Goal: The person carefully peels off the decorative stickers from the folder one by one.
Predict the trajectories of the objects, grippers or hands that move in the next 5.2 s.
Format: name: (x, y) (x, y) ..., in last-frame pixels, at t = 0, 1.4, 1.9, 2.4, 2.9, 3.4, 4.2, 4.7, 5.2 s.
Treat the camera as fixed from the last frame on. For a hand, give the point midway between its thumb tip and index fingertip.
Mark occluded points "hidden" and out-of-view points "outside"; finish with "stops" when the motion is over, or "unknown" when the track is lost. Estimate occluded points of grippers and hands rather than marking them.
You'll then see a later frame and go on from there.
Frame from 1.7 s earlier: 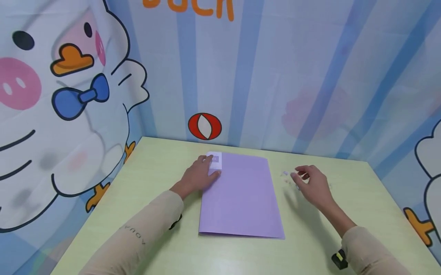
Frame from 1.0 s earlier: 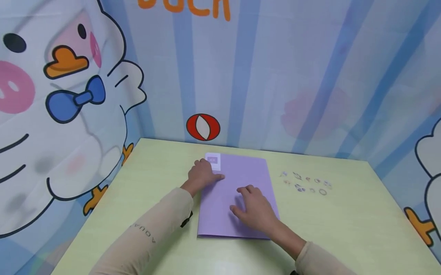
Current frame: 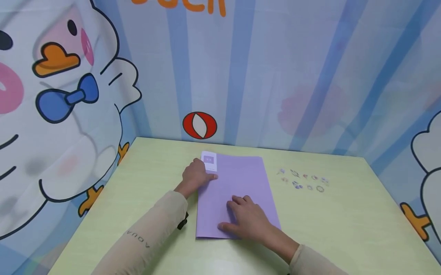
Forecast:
purple folder: (237, 194) (236, 195) (236, 197) (234, 198) (233, 197) (230, 196) (234, 170) (257, 159) (257, 166)
left hand: (209, 170) (207, 171) (206, 171) (206, 171) (202, 168) (204, 165) (234, 148) (259, 163) (272, 175)
right hand: (224, 209) (223, 207) (223, 207) (223, 204) (213, 205) (210, 200) (228, 184) (261, 167) (280, 162)

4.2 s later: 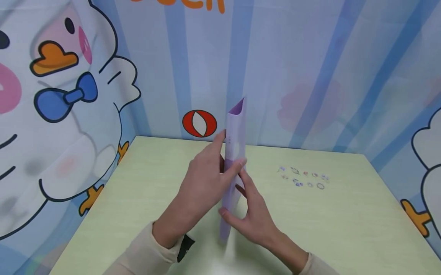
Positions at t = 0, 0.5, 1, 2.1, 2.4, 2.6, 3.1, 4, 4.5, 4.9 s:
purple folder: (234, 168) (257, 157) (258, 164) (260, 171) (249, 183) (243, 189) (229, 196) (223, 203) stops
pink and purple sticker: hidden hidden (262, 162) (262, 162) (262, 162) (262, 162) (262, 162) (262, 162) (262, 162) (240, 181)
left hand: (235, 146) (260, 161) (273, 173) (267, 188) (264, 202) (263, 206) (257, 201) (251, 203) (231, 182) unknown
right hand: (228, 182) (261, 165) (280, 159) (297, 157) (292, 153) (284, 153) (259, 158) (252, 174) (236, 176) (232, 179)

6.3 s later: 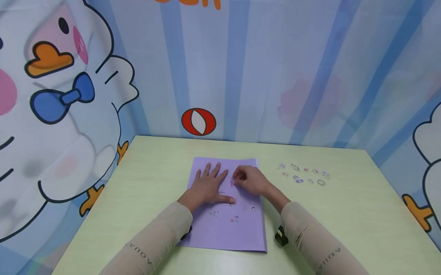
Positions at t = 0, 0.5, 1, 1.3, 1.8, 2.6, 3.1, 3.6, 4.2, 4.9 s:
pink and purple sticker: (234, 182) (235, 182) (237, 182) (246, 176) (271, 171) (287, 186) (288, 188) stops
right hand: (234, 177) (235, 177) (237, 175) (246, 172) (271, 168) (284, 180) (285, 181) (285, 177) (271, 173) (241, 181)

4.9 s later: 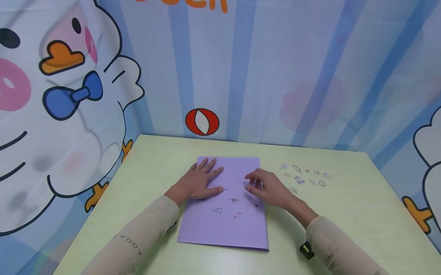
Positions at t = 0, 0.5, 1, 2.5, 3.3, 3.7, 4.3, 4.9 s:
dark purple flower sticker: (234, 200) (234, 200) (233, 201) (233, 201) (233, 202) (234, 202) (238, 199) (258, 182)
right hand: (243, 180) (236, 190) (232, 197) (232, 198) (231, 197) (232, 196) (236, 191) (256, 178)

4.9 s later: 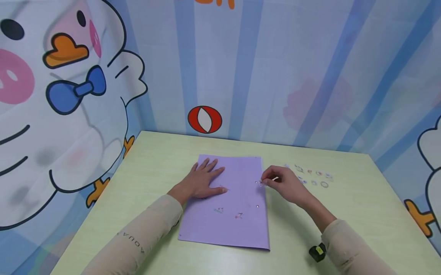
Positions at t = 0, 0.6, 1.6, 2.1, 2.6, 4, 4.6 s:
dark purple flower sticker: (260, 182) (277, 177) (305, 182) (307, 189) (307, 190) hidden (311, 192)
right hand: (258, 178) (273, 174) (302, 178) (300, 186) (299, 186) (277, 181) (250, 191)

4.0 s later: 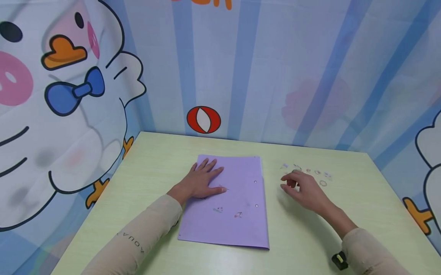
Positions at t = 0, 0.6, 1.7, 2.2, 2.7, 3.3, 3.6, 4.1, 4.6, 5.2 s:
right hand: (276, 181) (249, 190) (238, 210) (238, 211) (238, 211) (238, 211) (237, 211) (237, 211) (237, 210) (237, 206)

